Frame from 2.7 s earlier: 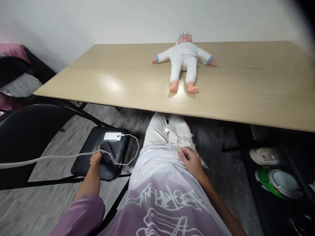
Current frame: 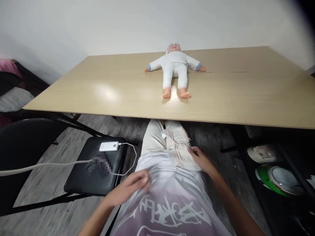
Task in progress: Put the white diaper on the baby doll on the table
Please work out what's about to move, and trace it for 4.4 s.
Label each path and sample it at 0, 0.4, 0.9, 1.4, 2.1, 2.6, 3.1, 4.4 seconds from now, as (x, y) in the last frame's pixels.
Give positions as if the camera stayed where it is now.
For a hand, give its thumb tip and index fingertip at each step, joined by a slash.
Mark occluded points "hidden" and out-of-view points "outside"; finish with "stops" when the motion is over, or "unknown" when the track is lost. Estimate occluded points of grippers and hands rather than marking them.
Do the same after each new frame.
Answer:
baby doll in white outfit: (175, 66) (175, 66) (175, 66) (175, 66) (175, 66) (175, 66) (175, 56) (174, 63)
white diaper: (180, 148) (190, 158) (186, 119) (176, 108) (177, 115) (175, 111) (176, 105) (174, 78)
left hand: (147, 178)/(146, 190) (188, 145)/(181, 152) (178, 124)/(174, 128) (176, 131)/(172, 134) (171, 123)/(166, 127) (166, 88)/(185, 84) (182, 66)/(191, 60) (167, 76)/(171, 67)
right hand: (189, 149)/(190, 150) (190, 147)/(188, 147) (190, 130)/(190, 125) (185, 120)/(188, 111) (169, 113)/(167, 101) (169, 112)/(166, 100) (168, 105)/(166, 93) (187, 75)/(182, 71)

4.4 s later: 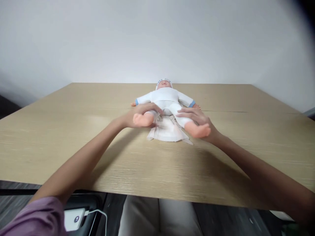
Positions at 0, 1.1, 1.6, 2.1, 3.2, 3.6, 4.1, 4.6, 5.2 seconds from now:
baby doll in white outfit: (166, 105) (165, 104) (165, 104) (165, 111) (166, 116) stops
white diaper: (168, 130) (166, 127) (166, 103) (165, 111) (169, 122) (166, 123) (163, 119) (162, 123) (164, 122)
left hand: (158, 127)/(163, 115) (154, 133)/(155, 130) (157, 93)/(155, 96) (158, 99)/(158, 103) (185, 119)/(178, 110) (182, 119)/(180, 101) (143, 117)/(145, 109) (139, 118)/(137, 123) (154, 101)/(156, 112)
right hand: (185, 123)/(177, 117) (180, 134)/(175, 130) (178, 94)/(176, 98) (175, 105)/(173, 107) (190, 111)/(195, 119) (174, 107)/(176, 109) (178, 117)/(172, 109) (150, 112)/(157, 111) (154, 109)/(161, 112)

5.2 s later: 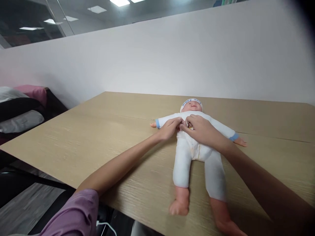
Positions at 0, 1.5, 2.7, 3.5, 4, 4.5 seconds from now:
left hand: (184, 117)/(184, 128) (197, 159)/(187, 158) (192, 158)/(189, 156) (195, 159)/(187, 150) (193, 148)/(191, 146) (193, 149)/(189, 147)
right hand: (181, 125)/(190, 129) (206, 161)/(208, 162) (202, 162)/(205, 160) (208, 157)/(214, 156) (211, 155)/(213, 153) (206, 157)/(209, 159)

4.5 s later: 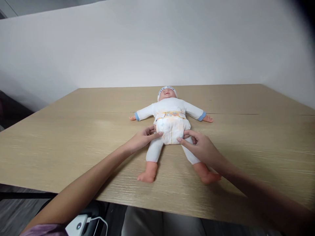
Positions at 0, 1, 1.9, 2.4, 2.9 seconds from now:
baby doll in white outfit: (170, 120) (171, 120) outside outside outside
white diaper: (171, 128) (171, 126) hidden outside outside
left hand: (165, 133)/(165, 132) (154, 116)/(150, 108) outside unknown
right hand: (178, 138)/(182, 140) (188, 114)/(193, 111) outside outside outside

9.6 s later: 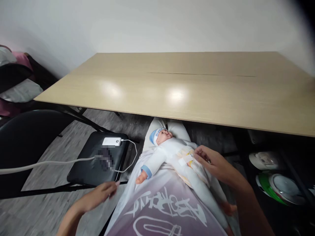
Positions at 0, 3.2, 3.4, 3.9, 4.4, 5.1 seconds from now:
baby doll in white outfit: (182, 161) (178, 163) (179, 164) (179, 165) (180, 169) (198, 136)
white diaper: (190, 167) (176, 128) stops
left hand: (118, 181)/(113, 194) (207, 177)/(215, 163) (206, 182)/(219, 168) (202, 184)/(211, 175) (154, 168)/(149, 153) (167, 124)/(172, 113)

